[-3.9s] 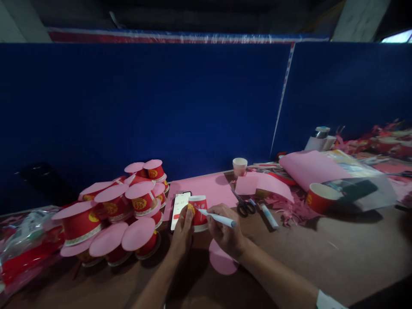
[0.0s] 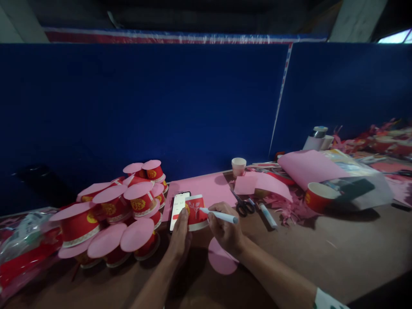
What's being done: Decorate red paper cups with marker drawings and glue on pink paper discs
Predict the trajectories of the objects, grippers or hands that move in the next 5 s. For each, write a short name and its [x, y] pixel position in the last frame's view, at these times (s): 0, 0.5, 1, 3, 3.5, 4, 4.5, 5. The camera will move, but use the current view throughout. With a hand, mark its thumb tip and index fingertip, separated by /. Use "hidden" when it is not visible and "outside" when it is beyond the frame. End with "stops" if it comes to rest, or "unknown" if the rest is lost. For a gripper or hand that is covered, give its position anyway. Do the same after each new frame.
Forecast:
red paper cup with gold emblem: [196, 212] [196, 212] [196, 212] [195, 211] [190, 209] [188, 207] [190, 203] [196, 203]
white marker pen: [220, 215] [220, 215] [220, 215] [222, 215] [215, 217] [212, 216] [215, 212] [218, 206]
left hand: [186, 210]/[192, 206] [186, 209]/[193, 204] [185, 210]/[192, 204] [186, 209]/[190, 203] [181, 206]/[189, 200] [178, 206]/[186, 199] [180, 207]/[188, 199] [191, 211]/[191, 200]
right hand: [212, 214]/[209, 215] [212, 214]/[209, 214] [212, 215]/[209, 216] [213, 213]/[211, 215] [210, 215]/[203, 209] [207, 216]/[201, 207] [209, 212]/[206, 201] [213, 206]/[210, 196]

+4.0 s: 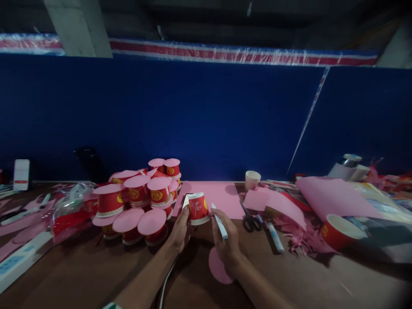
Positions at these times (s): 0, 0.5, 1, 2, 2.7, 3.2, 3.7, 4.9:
red paper cup with gold emblem: [198, 209] [201, 206] [206, 206] hidden [155, 238] [155, 242] stops
white marker pen: [220, 222] [224, 219] [227, 215] [233, 209] [236, 204] [237, 207] stops
left hand: [190, 206]/[198, 200] [192, 207]/[199, 201] [201, 213]/[202, 203] unknown
right hand: [215, 221]/[211, 212] [218, 218]/[216, 207] [222, 213]/[220, 203] [230, 209]/[229, 199] [234, 201]/[230, 209] [231, 205]/[229, 207] [230, 204]/[231, 211] [230, 206]/[230, 213]

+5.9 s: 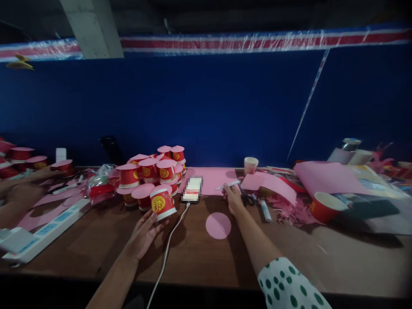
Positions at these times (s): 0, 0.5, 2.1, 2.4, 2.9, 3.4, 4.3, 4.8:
red paper cup with gold emblem: [163, 203] [163, 203] [164, 204] [165, 204] [166, 204] [165, 205] [201, 179] [180, 166]
left hand: [157, 213]/[158, 208] [158, 213]/[160, 208] [160, 215]/[160, 210] [160, 215]/[160, 210] [161, 215]/[160, 210] [160, 215]/[160, 209] [201, 183]/[199, 179] [177, 173]/[182, 171]

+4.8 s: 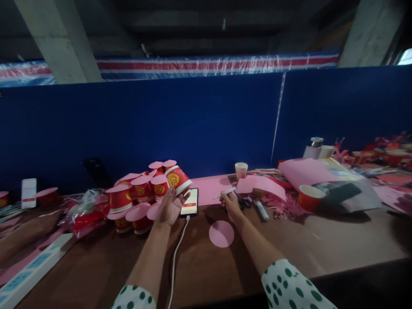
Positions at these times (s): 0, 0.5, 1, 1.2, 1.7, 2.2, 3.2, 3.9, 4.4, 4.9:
red paper cup with gold emblem: [178, 179] [188, 177] [186, 180] [186, 181] [187, 181] [184, 180] [194, 176] [206, 191] [212, 195] [212, 196]
white marker pen: [225, 193] [226, 192] [226, 193] [225, 193] [225, 192] [225, 192] [224, 191] [241, 186] [239, 190] [234, 195]
left hand: [175, 187]/[180, 184] [183, 184]/[186, 183] [180, 187]/[184, 185] [180, 188]/[184, 185] [179, 187]/[186, 183] [174, 186]/[184, 182] [185, 180]/[194, 181] [205, 195]/[204, 188] [208, 196]/[211, 192] [209, 198]/[210, 193]

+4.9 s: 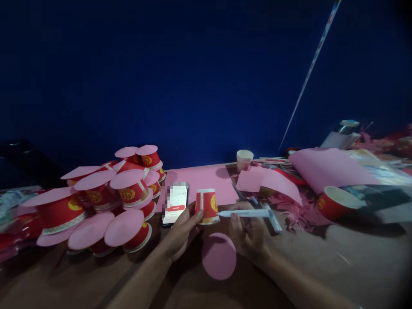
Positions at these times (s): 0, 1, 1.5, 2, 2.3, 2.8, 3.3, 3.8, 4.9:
white marker pen: [243, 213] [240, 218] [237, 222] [238, 223] [238, 222] [239, 220] [239, 218] [241, 215] [243, 211]
right hand: [233, 213]/[231, 216] [229, 218]/[225, 221] [226, 223]/[223, 223] [227, 223]/[224, 223] [227, 224]/[224, 224] [229, 221]/[226, 224] [229, 220]/[226, 221] [231, 217]/[228, 220] [234, 214]/[231, 216]

